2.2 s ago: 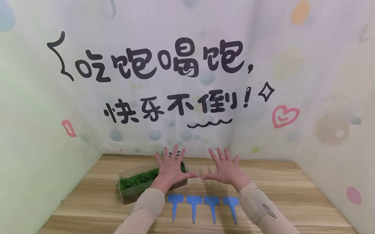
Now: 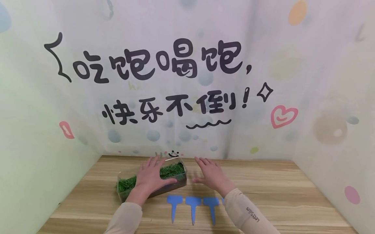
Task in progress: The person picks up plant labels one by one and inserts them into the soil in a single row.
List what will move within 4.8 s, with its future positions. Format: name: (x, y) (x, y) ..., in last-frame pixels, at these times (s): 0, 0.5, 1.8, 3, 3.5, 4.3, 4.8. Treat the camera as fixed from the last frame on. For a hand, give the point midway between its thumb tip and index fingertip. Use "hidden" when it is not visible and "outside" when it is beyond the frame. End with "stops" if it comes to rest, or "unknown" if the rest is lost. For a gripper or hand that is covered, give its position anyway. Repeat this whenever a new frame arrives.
clear planter box with grass and soil: (152, 181) (152, 181) (152, 181) (160, 181) (173, 179) (194, 177) (196, 177)
left hand: (170, 168) (160, 170) (131, 180) (133, 179) (146, 175) (166, 169) (166, 167)
right hand: (193, 168) (190, 169) (183, 170) (190, 175) (203, 175) (224, 180) (225, 181)

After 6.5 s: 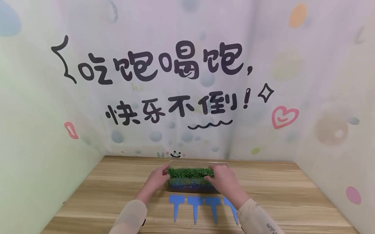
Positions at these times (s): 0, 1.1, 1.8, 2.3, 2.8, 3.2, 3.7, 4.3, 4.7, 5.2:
right hand: (205, 174) (186, 183) (178, 193) (176, 199) (177, 205) (175, 203) (175, 203) (179, 203) (178, 205) (174, 207)

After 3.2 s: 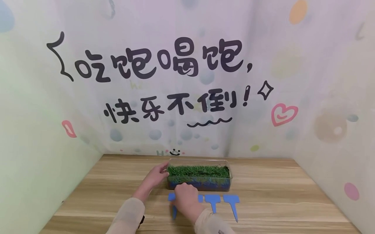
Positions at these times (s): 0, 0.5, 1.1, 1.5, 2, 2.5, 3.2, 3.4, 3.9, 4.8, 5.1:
blue T-shaped plant label: (173, 201) (173, 201) (171, 200) (170, 201) (170, 199) (172, 197) (173, 194) (173, 194) (174, 191) (177, 181) (178, 178)
right hand: (174, 202) (175, 201) (178, 201) (178, 203) (173, 205) (173, 203) (174, 200) (174, 199) (175, 195) (178, 187) (178, 183)

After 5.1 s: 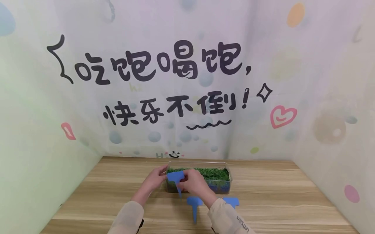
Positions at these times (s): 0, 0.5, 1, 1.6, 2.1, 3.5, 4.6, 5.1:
blue T-shaped plant label: (177, 180) (177, 170) (177, 163) (175, 162) (174, 163) (173, 167) stops
right hand: (177, 185) (176, 174) (176, 165) (175, 164) (174, 164) (174, 169) (174, 171) (175, 171)

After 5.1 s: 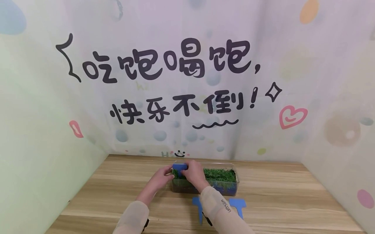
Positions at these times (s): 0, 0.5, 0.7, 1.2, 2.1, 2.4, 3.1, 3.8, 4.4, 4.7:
right hand: (181, 171) (181, 171) (180, 170) (180, 170) (185, 169) (187, 170) (190, 170) (192, 170) (195, 170) (195, 170)

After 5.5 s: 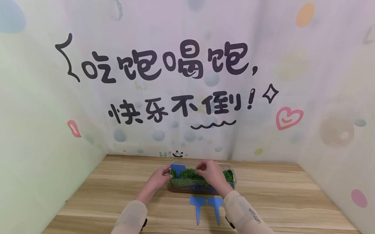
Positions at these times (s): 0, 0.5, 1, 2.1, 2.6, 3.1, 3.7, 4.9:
right hand: (196, 170) (197, 172) (198, 172) (200, 174) (199, 176) (197, 182) (196, 188) (196, 196)

